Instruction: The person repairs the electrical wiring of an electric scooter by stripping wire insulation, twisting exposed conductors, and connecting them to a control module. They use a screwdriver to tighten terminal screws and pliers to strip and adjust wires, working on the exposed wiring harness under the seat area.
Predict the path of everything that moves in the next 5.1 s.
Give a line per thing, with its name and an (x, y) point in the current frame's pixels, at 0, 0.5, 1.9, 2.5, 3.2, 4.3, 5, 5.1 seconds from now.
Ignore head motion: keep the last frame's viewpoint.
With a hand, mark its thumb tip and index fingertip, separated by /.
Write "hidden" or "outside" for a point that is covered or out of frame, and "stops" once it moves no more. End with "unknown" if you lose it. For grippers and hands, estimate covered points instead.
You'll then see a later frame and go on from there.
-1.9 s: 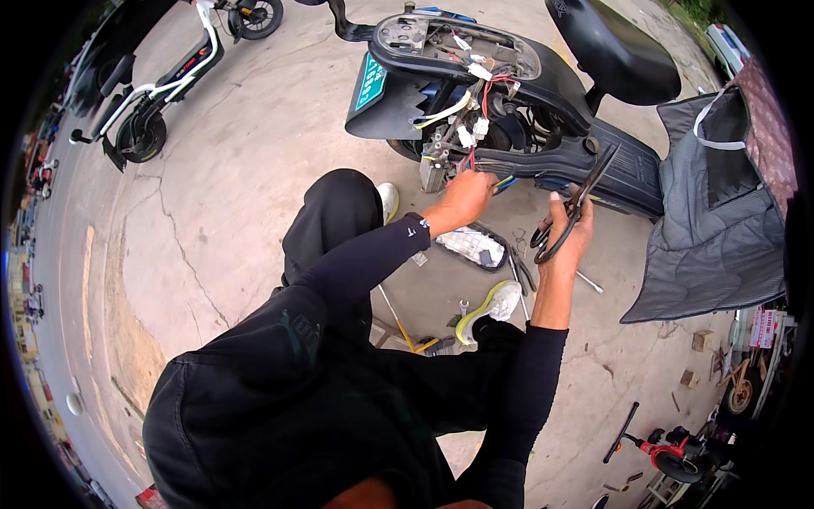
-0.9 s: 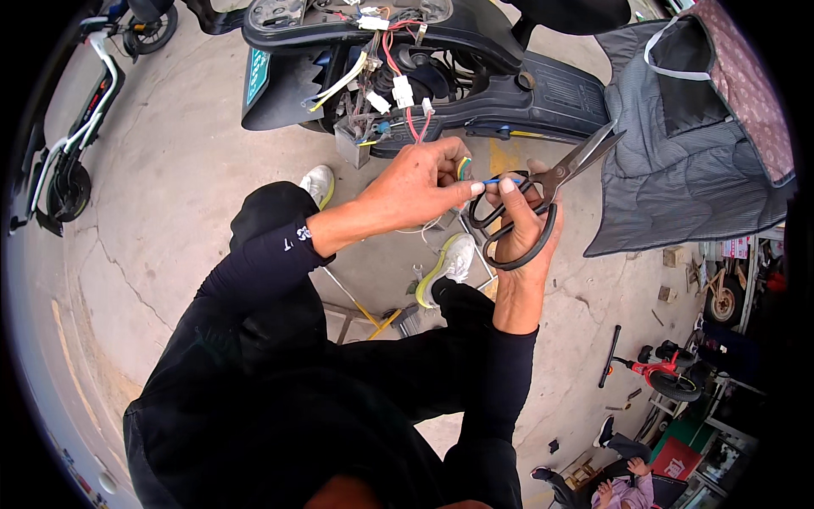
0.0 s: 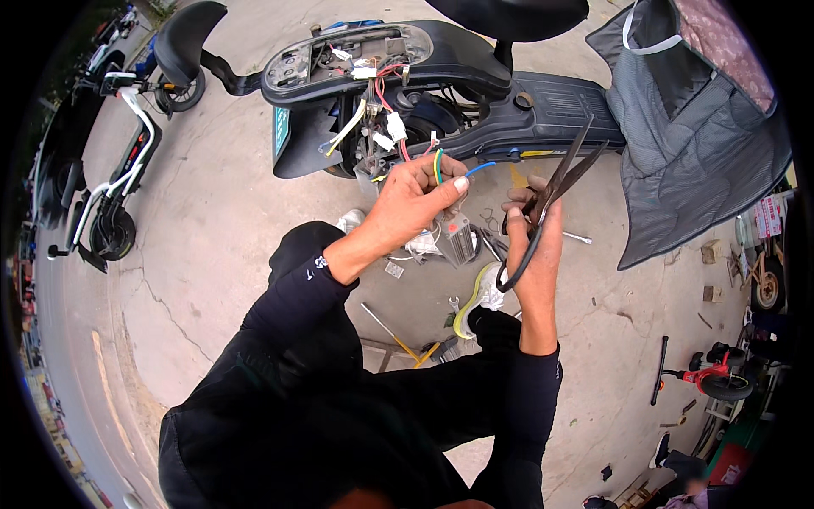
large black-handled scissors: (544, 201) (488, 208) (489, 217) (492, 210) (489, 207) (482, 205) (609, 220) (599, 216)
bundle of blue, green and yellow controller wires: (452, 171) (452, 178) (462, 190) (461, 181) (454, 178) (449, 169) (463, 167) (464, 171)
left hand: (465, 183)/(465, 183) (467, 189)/(471, 184) (468, 200)/(467, 194) (468, 192)/(471, 189) (467, 183)/(471, 189) (460, 179)/(463, 188) (462, 181)/(475, 177) (464, 185)/(480, 175)
right hand: (515, 209)/(531, 185) (481, 224)/(497, 201) (478, 230)/(493, 214) (483, 220)/(493, 202) (479, 221)/(490, 196) (471, 242)/(481, 195) (600, 208)/(603, 193) (588, 206)/(584, 193)

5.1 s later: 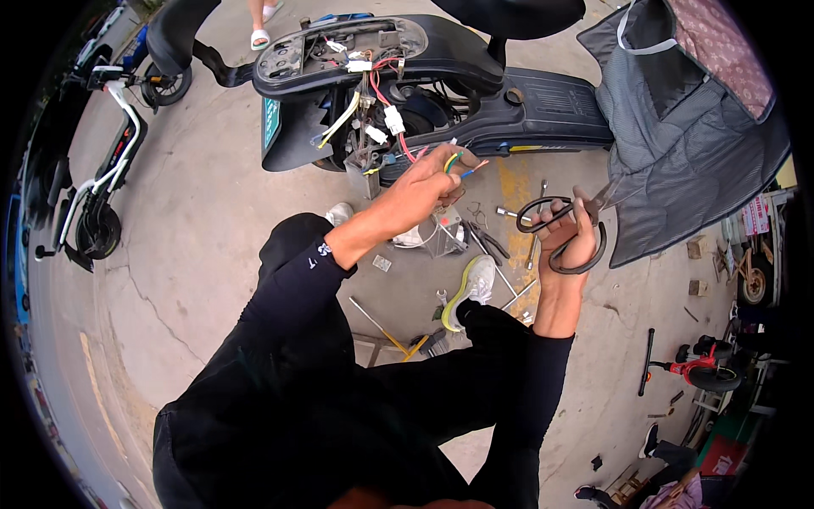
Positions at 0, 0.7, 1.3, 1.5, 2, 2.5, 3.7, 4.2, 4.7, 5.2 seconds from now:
large black-handled scissors: (589, 211) (576, 192) (538, 182) (514, 176) (548, 179) (520, 192) (490, 190) stops
bundle of blue, green and yellow controller wires: (458, 165) (453, 169) (473, 178) (472, 181) (472, 177) (475, 177) (454, 162) (460, 166) (460, 173) (454, 164)
left hand: (458, 178)/(473, 169) (448, 183)/(482, 188) (474, 192)/(496, 173) (471, 193)/(492, 177) (483, 189)/(486, 181) (487, 185)/(490, 174) (468, 175)/(472, 164) (464, 178)/(466, 166) (465, 179)/(471, 166) (460, 174)/(463, 167)
right hand: (578, 201)/(574, 189) (564, 192)/(559, 171) (493, 193)/(516, 169) (478, 189)/(495, 169) (508, 176)/(527, 162) (502, 183)/(518, 166) (487, 220)/(506, 182) (484, 221)/(501, 189) stops

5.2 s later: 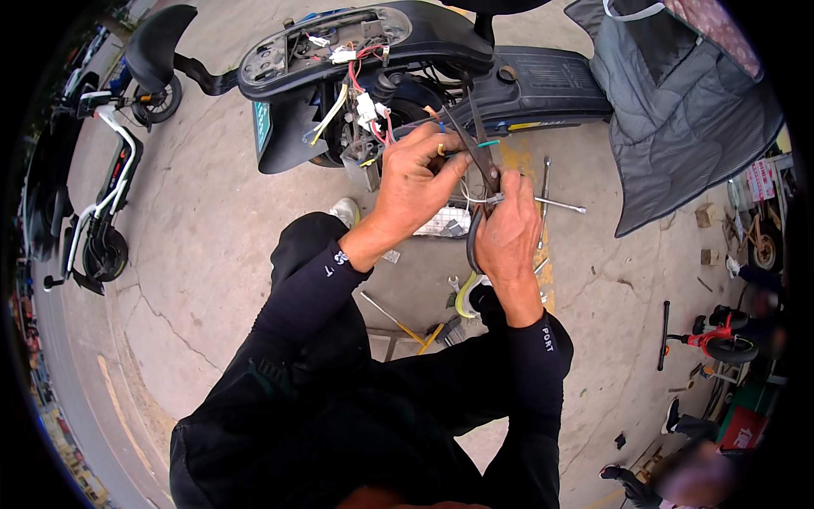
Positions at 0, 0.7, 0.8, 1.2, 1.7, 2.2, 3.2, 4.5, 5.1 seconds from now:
bundle of blue, green and yellow controller wires: (450, 146) (457, 138) (457, 137) (471, 134) (466, 139) (472, 140) (458, 136) (454, 138) (455, 131)
left hand: (458, 157)/(460, 149) (464, 151)/(464, 148) (465, 149)/(465, 148) (474, 144)/(472, 145) (471, 151)/(471, 143) (473, 154)/(470, 153) (469, 145)/(474, 140) (463, 147)/(468, 149) (470, 138)/(473, 148)
right hand: (481, 203)/(499, 171) (490, 196)/(498, 162) (492, 196)/(498, 159) (483, 216)/(490, 168) (494, 205)/(498, 159) (511, 203)/(504, 154) (486, 205)/(494, 156) (497, 199)/(498, 151) (479, 218)/(481, 169)

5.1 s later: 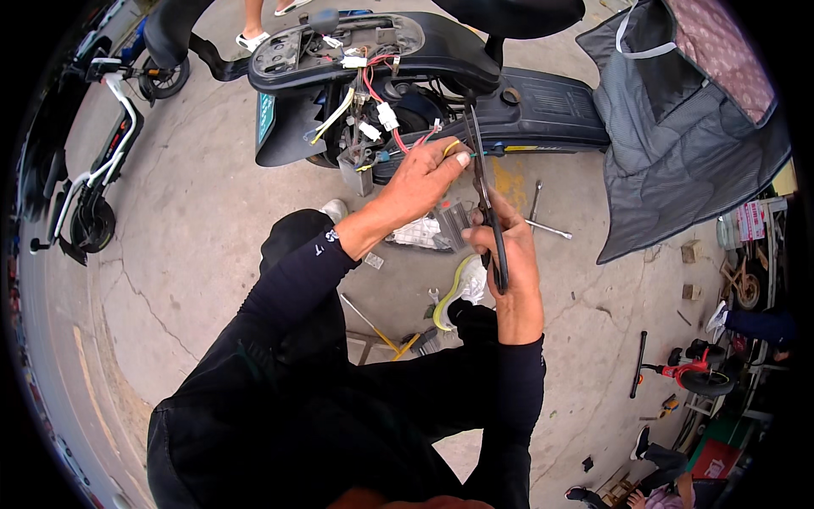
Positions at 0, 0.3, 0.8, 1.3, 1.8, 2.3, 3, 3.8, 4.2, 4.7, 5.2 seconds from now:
large black-handled scissors: (485, 196) (487, 199) (485, 199) (562, 197) (513, 171) (534, 181) (509, 196) (497, 193) (496, 193) (494, 197) (495, 190)
bundle of blue, green and yellow controller wires: (454, 148) (457, 148) (455, 149) (450, 151) (474, 159) (477, 171) (464, 147) (467, 151) stops
left hand: (468, 156)/(469, 166) (467, 156)/(468, 166) (465, 154)/(466, 166) (460, 160)/(470, 157) (468, 188)/(471, 138) (473, 193)/(478, 168) (471, 165)/(477, 155) (468, 175)/(475, 163) (472, 176)/(475, 165) (476, 171)/(476, 165) (471, 169)/(477, 164)
right hand: (467, 234)/(474, 187) (469, 231)/(478, 184) (467, 230)/(482, 178) (546, 201)/(551, 178) (473, 177)/(496, 161) (502, 181)/(518, 166) (500, 209)/(515, 183) (503, 215)/(508, 183) (496, 218)/(505, 185) (487, 214)/(496, 193) (496, 212)/(504, 187)

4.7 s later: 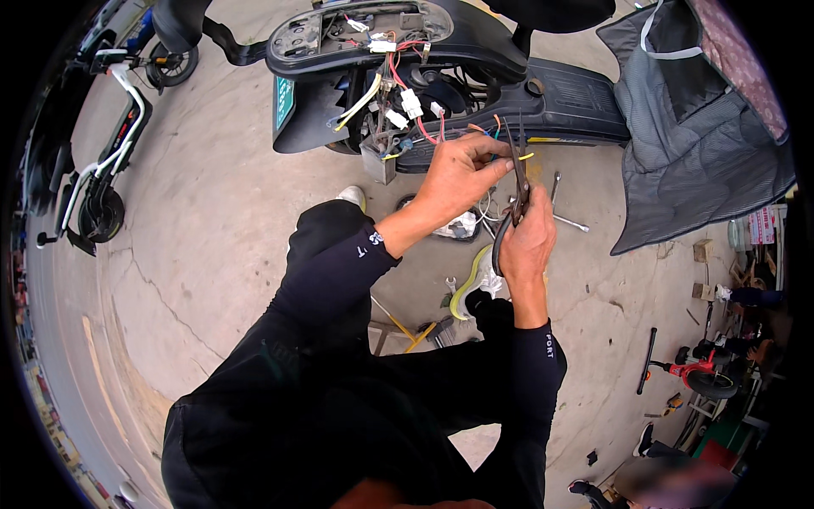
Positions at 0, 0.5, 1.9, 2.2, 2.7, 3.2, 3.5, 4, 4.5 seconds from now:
large black-handled scissors: (521, 191) (523, 184) (511, 199) (508, 196) (529, 205) (681, 280) (567, 274) (570, 295) (545, 296)
bundle of blue, green and yellow controller wires: (499, 144) (499, 147) (500, 149) (495, 151) (516, 154) (479, 152) (477, 154) (436, 169) (461, 178)
left hand: (505, 164)/(505, 157) (501, 162)/(506, 157) (501, 153)/(502, 162) (492, 156)/(491, 164) (512, 153)/(511, 162) (479, 155)/(487, 164) (479, 167)/(484, 167) (428, 184)/(437, 175) (448, 184)/(452, 181)
right hand: (514, 207)/(524, 187) (522, 206)/(532, 181) (493, 218)/(504, 178) (490, 220)/(502, 179) (508, 221)/(522, 177) (669, 272)/(683, 263) (566, 283)/(571, 280) (565, 301)/(579, 302) (575, 242)/(584, 243)

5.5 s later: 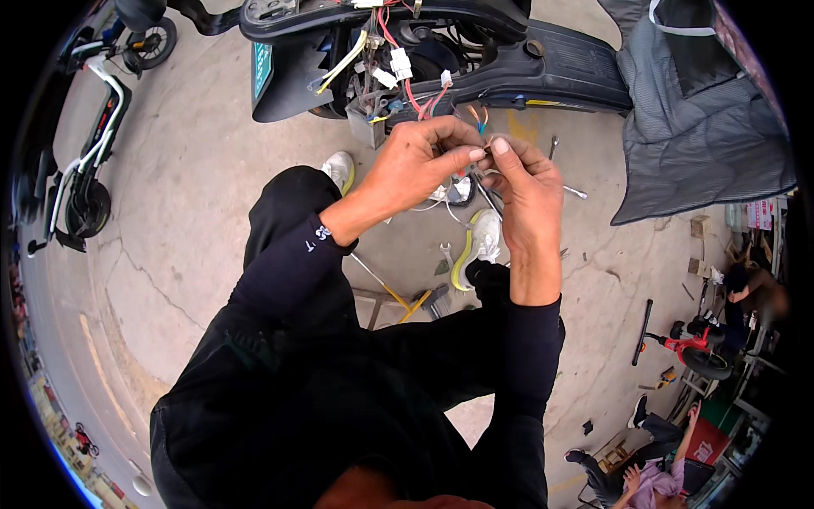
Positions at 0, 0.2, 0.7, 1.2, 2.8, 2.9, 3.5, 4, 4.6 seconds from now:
bundle of blue, green and yellow controller wires: (482, 134) (488, 134) (487, 133) (484, 131) (449, 140) (450, 139) (450, 140) (456, 142) (465, 142)
left hand: (479, 153)/(478, 148) (483, 153)/(480, 147) (482, 150)/(480, 145) (481, 150)/(478, 142) (442, 152)/(440, 152) (441, 152)/(439, 152) (440, 152)/(437, 153) (448, 161)/(457, 152) (458, 166)/(470, 155)
right hand: (499, 142)/(489, 138) (504, 141)/(492, 137) (504, 140)/(493, 136) (497, 139)/(489, 135) (457, 180)/(468, 176) (456, 180)/(467, 177) (459, 182)/(469, 165) (472, 181)/(479, 162) (505, 164)/(502, 166)

